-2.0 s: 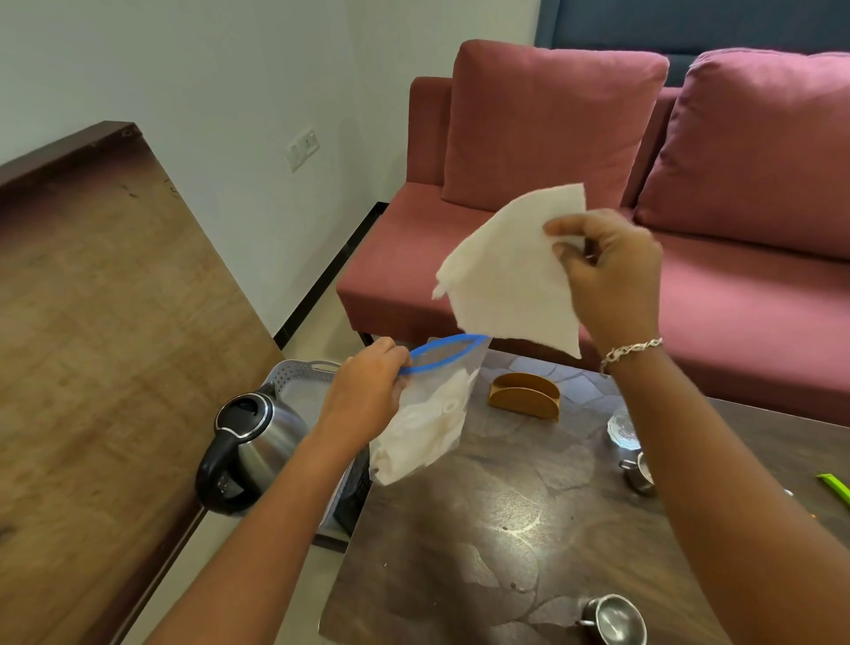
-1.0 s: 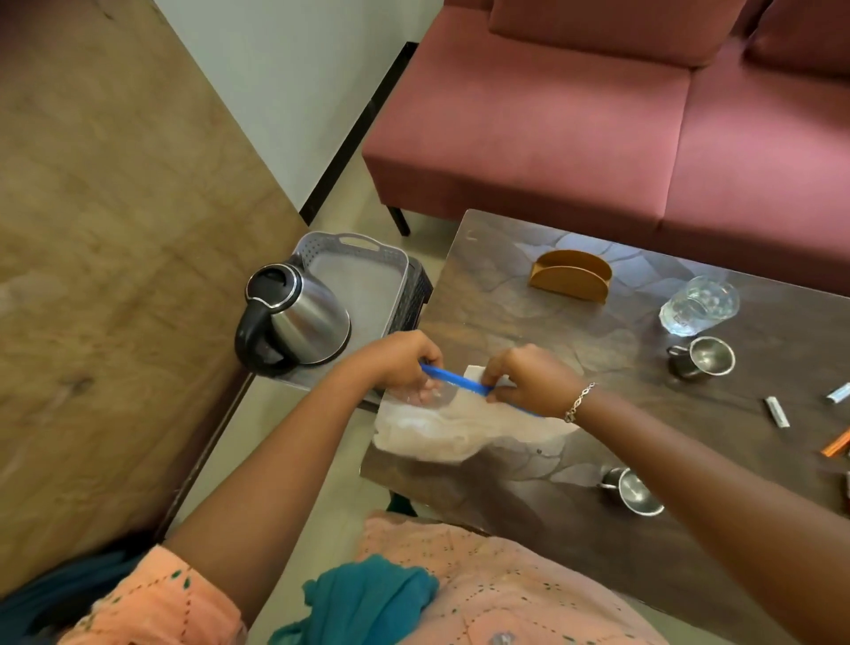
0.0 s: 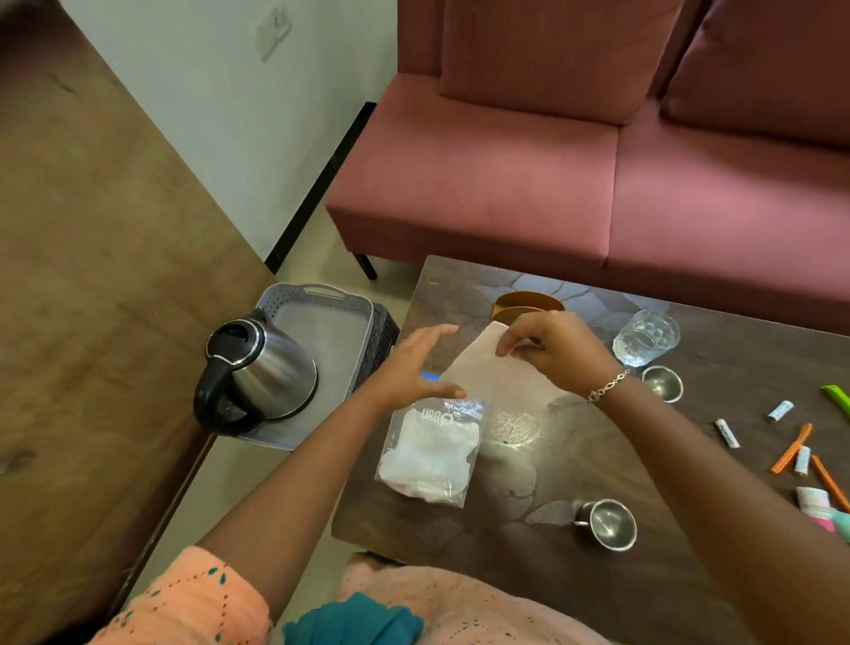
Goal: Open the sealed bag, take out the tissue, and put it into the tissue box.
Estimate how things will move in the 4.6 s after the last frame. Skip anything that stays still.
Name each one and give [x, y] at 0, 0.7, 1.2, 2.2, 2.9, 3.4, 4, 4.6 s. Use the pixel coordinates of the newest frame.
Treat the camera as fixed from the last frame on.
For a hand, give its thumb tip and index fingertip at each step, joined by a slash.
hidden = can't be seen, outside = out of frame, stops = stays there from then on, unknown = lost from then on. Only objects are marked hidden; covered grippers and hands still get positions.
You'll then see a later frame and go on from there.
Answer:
white paper tissue: [498, 379] [485, 352] [491, 332] [512, 341] [500, 325] [528, 286] [518, 304] [533, 306]
left hand: [466, 393]/[460, 336] [439, 351]/[442, 344] [430, 342]/[437, 326] [517, 333]/[523, 309] [491, 325]/[489, 313] [486, 338]/[482, 284] [473, 341]/[470, 299] [517, 368]/[513, 322]
right hand: [511, 342]/[496, 346] [544, 342]/[537, 337] [559, 326]/[560, 303] [519, 273]/[509, 271] [528, 320]/[534, 313] [564, 275]/[563, 271] [545, 292]/[542, 288] [587, 327]/[590, 313]

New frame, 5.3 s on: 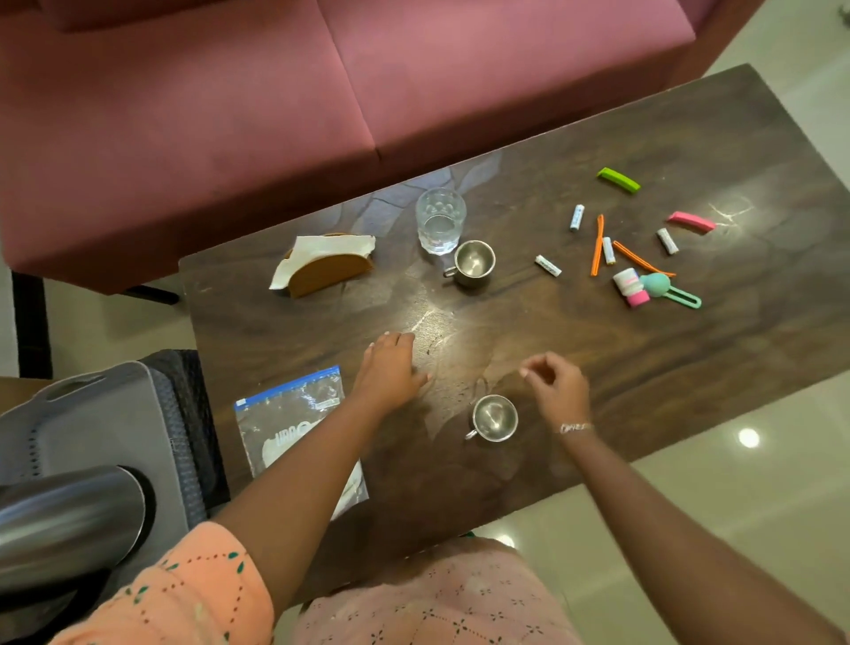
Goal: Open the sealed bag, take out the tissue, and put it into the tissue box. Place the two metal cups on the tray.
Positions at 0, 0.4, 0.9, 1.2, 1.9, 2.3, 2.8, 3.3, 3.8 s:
small steel cup: [494, 418] [494, 416] [494, 414] [501, 380] [520, 314] [433, 308] [179, 350] [38, 409] [62, 408]
small steel cup: [473, 262] [473, 262] [473, 262] [473, 262] [464, 269] [360, 301] [54, 361] outside [3, 435]
left hand: [432, 367]/[412, 326] [442, 356]/[426, 322] [435, 346]/[419, 323] [441, 304]/[424, 282] [450, 294]/[449, 296] [362, 336]/[362, 340] [67, 401]/[67, 408] outside [22, 462]/[34, 467]
right hand: [521, 382]/[519, 378] [463, 437]/[474, 436] [465, 430]/[463, 427] [479, 404]/[481, 402] [504, 347]/[504, 343] [417, 348]/[417, 344] [169, 402]/[160, 404] [47, 447]/[34, 448] [76, 441]/[64, 439]

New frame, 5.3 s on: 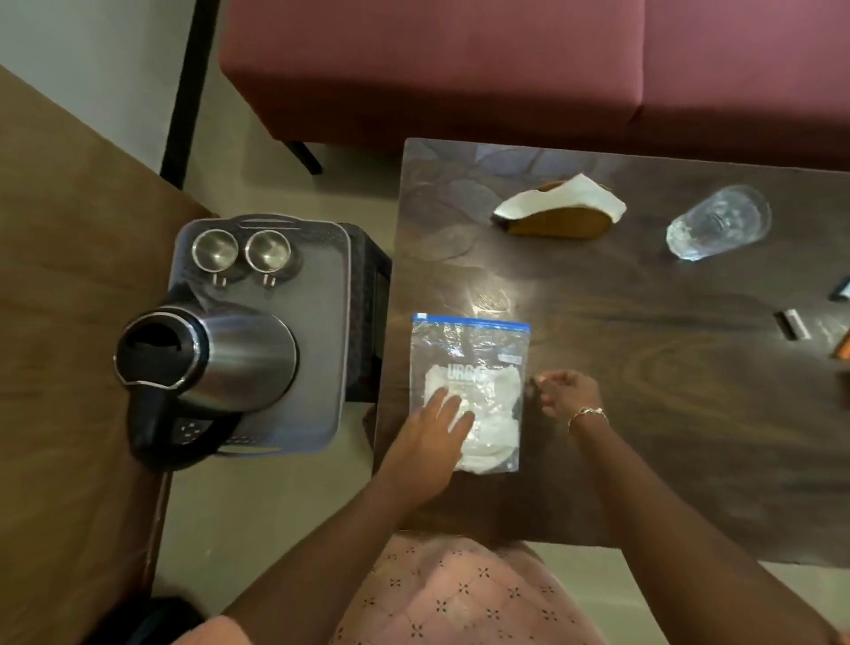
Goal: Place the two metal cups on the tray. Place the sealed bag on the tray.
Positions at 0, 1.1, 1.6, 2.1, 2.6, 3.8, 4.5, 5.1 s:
clear zip bag with blue seal: [467, 395] [459, 393] [500, 341] [648, 182] hidden hidden hidden [201, 200]
left hand: [452, 475]/[463, 429] [462, 453]/[429, 406] [416, 381]/[402, 350] outside unknown
right hand: [536, 379]/[541, 381] [492, 393]/[500, 394] [523, 345]/[535, 347] [771, 224]/[821, 229] unknown

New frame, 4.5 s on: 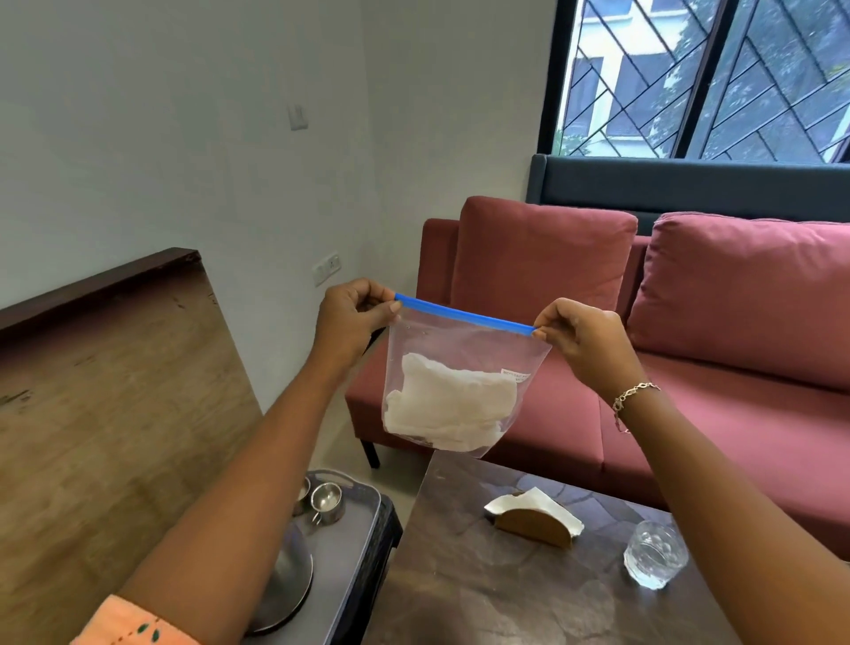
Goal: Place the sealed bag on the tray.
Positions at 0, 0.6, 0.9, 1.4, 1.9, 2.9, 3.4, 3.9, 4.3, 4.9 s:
clear zip bag with blue seal: [460, 378] [342, 433] [305, 440] [280, 466] [273, 481] [285, 511] [284, 497] stops
left hand: [393, 309]/[393, 307] [280, 391]/[280, 387] [249, 416]/[249, 411] [233, 448]/[233, 443] [227, 472]/[230, 461] [242, 516]/[247, 505] [247, 468]/[234, 461] [358, 526]/[339, 503] [500, 611]/[464, 572] outside/[633, 574]
right hand: [537, 334]/[533, 333] [400, 405]/[391, 402] [350, 420]/[345, 418] [315, 450]/[313, 452] [305, 472]/[304, 467] [307, 533]/[311, 517] [353, 502]/[356, 465] [427, 544]/[435, 491] [564, 634]/[579, 561] outside

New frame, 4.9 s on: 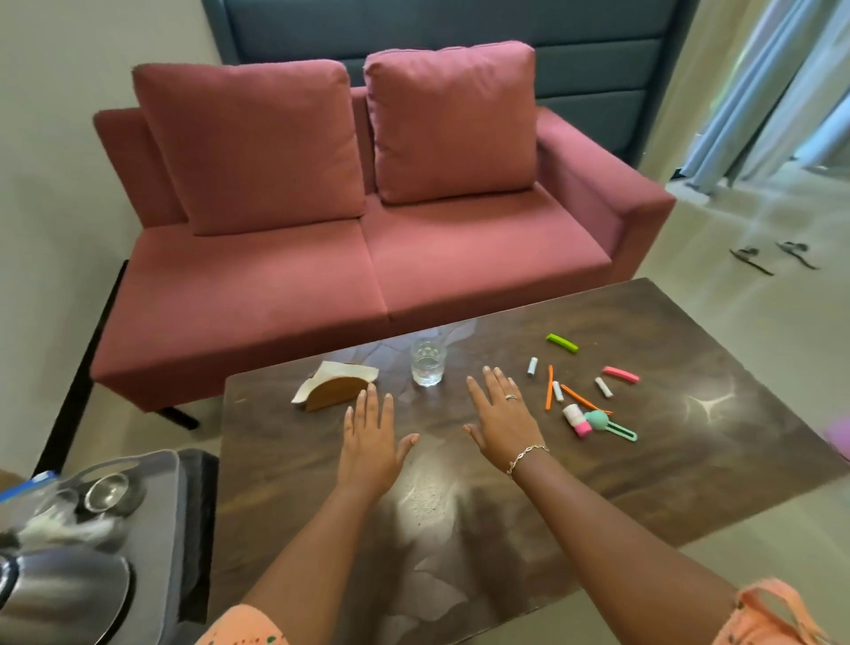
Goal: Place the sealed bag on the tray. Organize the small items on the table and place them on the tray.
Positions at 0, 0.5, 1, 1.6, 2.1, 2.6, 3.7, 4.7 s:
small white battery: [510, 399] [510, 399] [510, 399] [506, 394] [494, 412] [360, 467] [162, 641] [146, 609]
small white battery: [558, 391] [558, 391] [558, 391] [552, 387] [549, 384] [405, 422] [142, 609] [152, 595]
left hand: [421, 429]/[385, 386] [453, 416]/[443, 381] [503, 393]/[488, 402] [511, 396]/[509, 401] [490, 410]/[488, 412] [355, 467]/[344, 468] [157, 634]/outside outside/[116, 638]
right hand: [470, 428]/[474, 380] [533, 413]/[541, 375] [581, 387]/[582, 381] [558, 382]/[557, 375] [549, 386]/[550, 381] [408, 425]/[407, 419] [143, 609]/[146, 599] [183, 555]/[154, 552]

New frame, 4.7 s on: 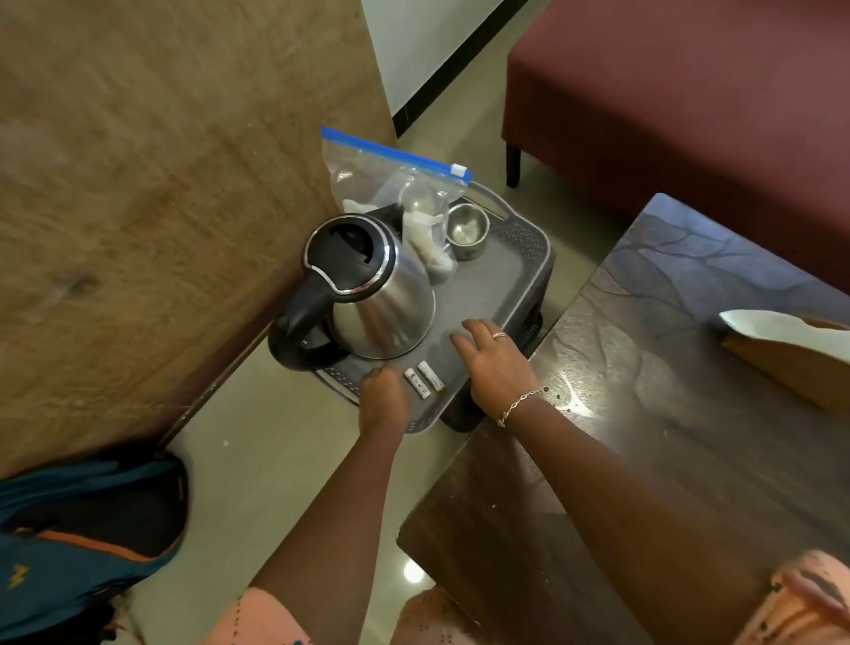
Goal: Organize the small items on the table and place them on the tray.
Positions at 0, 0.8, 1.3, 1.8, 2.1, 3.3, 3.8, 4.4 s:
small white battery: outside outside outside outside outside [817, 483] [497, 354] [408, 406]
small white battery: outside outside outside outside outside outside [641, 362] [451, 338]
left hand: [391, 386]/[394, 371] [819, 584]/[819, 490] outside outside outside [815, 496]/[801, 489] [492, 363]/[483, 363] [418, 385]/[419, 366]
right hand: [487, 373]/[468, 341] outside outside outside outside outside [632, 364]/[632, 354] [450, 332]/[448, 323]

